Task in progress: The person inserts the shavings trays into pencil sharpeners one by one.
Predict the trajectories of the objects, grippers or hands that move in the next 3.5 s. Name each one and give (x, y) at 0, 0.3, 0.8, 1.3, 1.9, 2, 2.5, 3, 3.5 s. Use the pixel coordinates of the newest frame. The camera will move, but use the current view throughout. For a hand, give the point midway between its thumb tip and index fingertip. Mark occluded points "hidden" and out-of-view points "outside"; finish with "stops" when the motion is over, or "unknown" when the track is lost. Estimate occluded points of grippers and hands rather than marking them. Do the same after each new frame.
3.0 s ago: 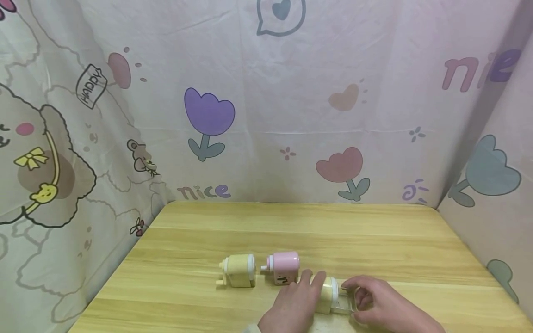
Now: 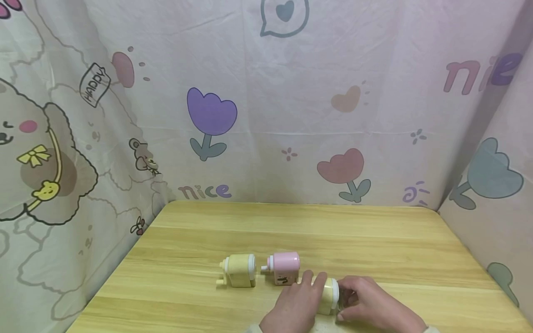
yellow pencil sharpener: (326, 294) (327, 294) (327, 294) (327, 294) (327, 294) (328, 294) (327, 294) (346, 284) hidden
left hand: (311, 298) (311, 298) (311, 298) (311, 297) (312, 297) (312, 297) (313, 296) (333, 285) unknown
right hand: (332, 316) (331, 316) (328, 314) (323, 310) (322, 310) (322, 310) (321, 310) (355, 286) unknown

